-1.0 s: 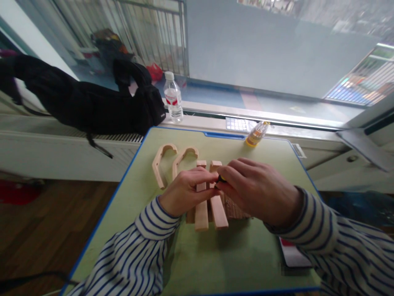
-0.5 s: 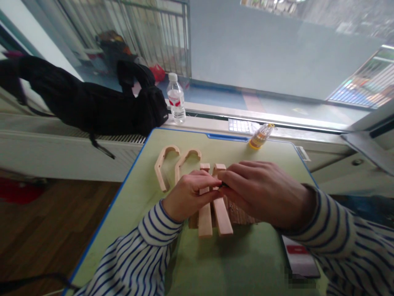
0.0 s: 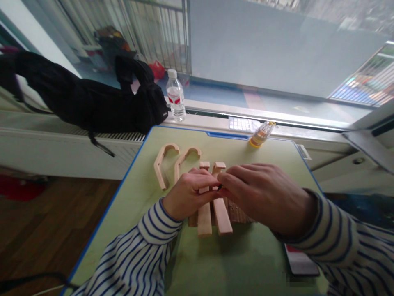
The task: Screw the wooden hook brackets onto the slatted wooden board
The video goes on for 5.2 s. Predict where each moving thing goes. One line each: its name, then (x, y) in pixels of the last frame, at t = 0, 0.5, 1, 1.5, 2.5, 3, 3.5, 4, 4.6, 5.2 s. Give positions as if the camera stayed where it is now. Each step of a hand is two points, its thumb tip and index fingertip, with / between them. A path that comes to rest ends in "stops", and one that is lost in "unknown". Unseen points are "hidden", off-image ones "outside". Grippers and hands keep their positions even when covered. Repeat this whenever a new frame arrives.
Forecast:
yellow and black screwdriver: (220, 185) (222, 186) (225, 185) (222, 187) (226, 186) (222, 187) (224, 187) (229, 186) (225, 187) (225, 185)
right hand: (225, 192)/(227, 190) (223, 193)/(227, 190) (225, 193)/(222, 181) (226, 194)/(227, 191) (227, 196)/(220, 180) (227, 196)/(227, 192) stops

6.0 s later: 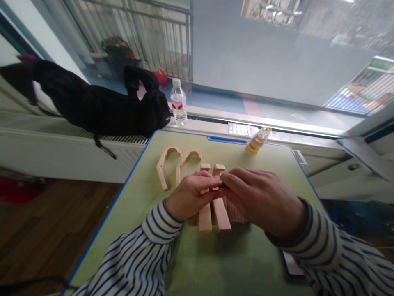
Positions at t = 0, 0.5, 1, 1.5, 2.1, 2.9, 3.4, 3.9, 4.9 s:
right hand: (224, 193)/(225, 188) (224, 191)/(224, 187) (225, 193)/(215, 172) (225, 193)/(220, 184) (225, 193)/(221, 185) (227, 193)/(218, 182) (225, 190)/(221, 180) (226, 192)/(214, 172) (228, 191)/(222, 179)

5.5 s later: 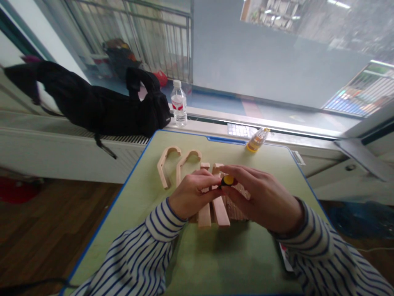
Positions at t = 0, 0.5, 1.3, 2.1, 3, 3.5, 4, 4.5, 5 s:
yellow and black screwdriver: (227, 180) (223, 182) (225, 181) (223, 182) (221, 184) (222, 180) (222, 187) (222, 184) (228, 184)
right hand: (227, 189)/(216, 173) (226, 187)/(219, 180) (224, 189)/(218, 180) (225, 187)/(219, 180) (226, 190)/(215, 181) (226, 187)/(219, 182) (225, 187)/(219, 183) (226, 190)/(217, 183) (225, 188)/(220, 181)

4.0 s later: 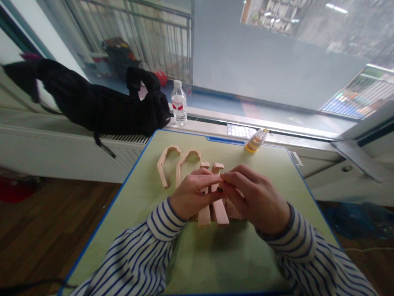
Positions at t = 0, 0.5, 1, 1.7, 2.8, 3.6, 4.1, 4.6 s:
yellow and black screwdriver: (222, 186) (222, 183) (228, 183) (223, 182) (225, 178) (227, 180) (228, 179) (224, 181)
right hand: (225, 186)/(219, 182) (226, 189)/(217, 182) (225, 187)/(220, 180) (225, 187)/(213, 181) (221, 186)/(215, 174) (224, 185)/(221, 181) (222, 186)/(221, 181) (224, 185)/(217, 180)

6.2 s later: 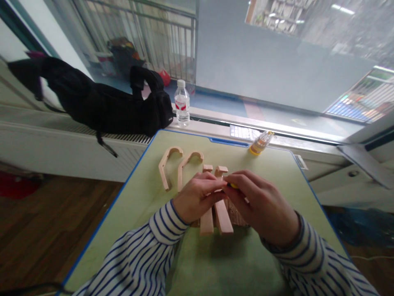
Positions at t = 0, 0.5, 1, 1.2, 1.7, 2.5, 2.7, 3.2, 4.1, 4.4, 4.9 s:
left hand: (228, 195)/(233, 191) (231, 199)/(232, 186) (229, 197)/(231, 189) (228, 197)/(231, 191) (229, 196)/(234, 193) (228, 198)/(230, 193) (227, 196)/(232, 193) (227, 198)/(229, 184) (228, 194)/(229, 192) stops
right hand: (228, 189)/(223, 185) (227, 190)/(224, 186) (231, 194)/(220, 186) (230, 192)/(224, 185) (231, 193)/(227, 185) (230, 196)/(221, 188) (228, 195)/(224, 187) (226, 191)/(223, 185) (229, 190)/(221, 183) (228, 188)/(224, 179) (226, 199)/(217, 183)

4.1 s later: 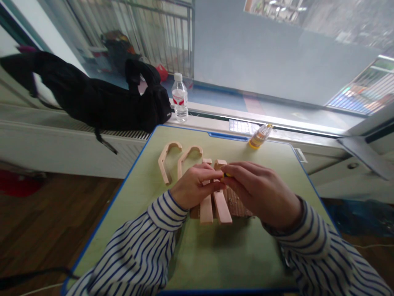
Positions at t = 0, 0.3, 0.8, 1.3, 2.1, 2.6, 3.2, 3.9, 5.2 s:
yellow and black screwdriver: (226, 176) (226, 173) (225, 178) (225, 178) (226, 176) (225, 178) (226, 179) (228, 179) (220, 184)
left hand: (225, 186)/(227, 184) (225, 184)/(230, 183) (226, 188)/(227, 182) (226, 187)/(228, 186) (226, 187)/(225, 179) (226, 188)/(228, 183) (228, 191)/(229, 182) (229, 191)/(231, 178) (210, 181)/(217, 177)
right hand: (226, 181)/(219, 175) (225, 179)/(221, 171) (223, 189)/(214, 174) (224, 185)/(218, 177) (223, 185)/(216, 174) (225, 184)/(218, 177) (226, 181)/(222, 177) (233, 185)/(226, 179) (225, 183)/(229, 186)

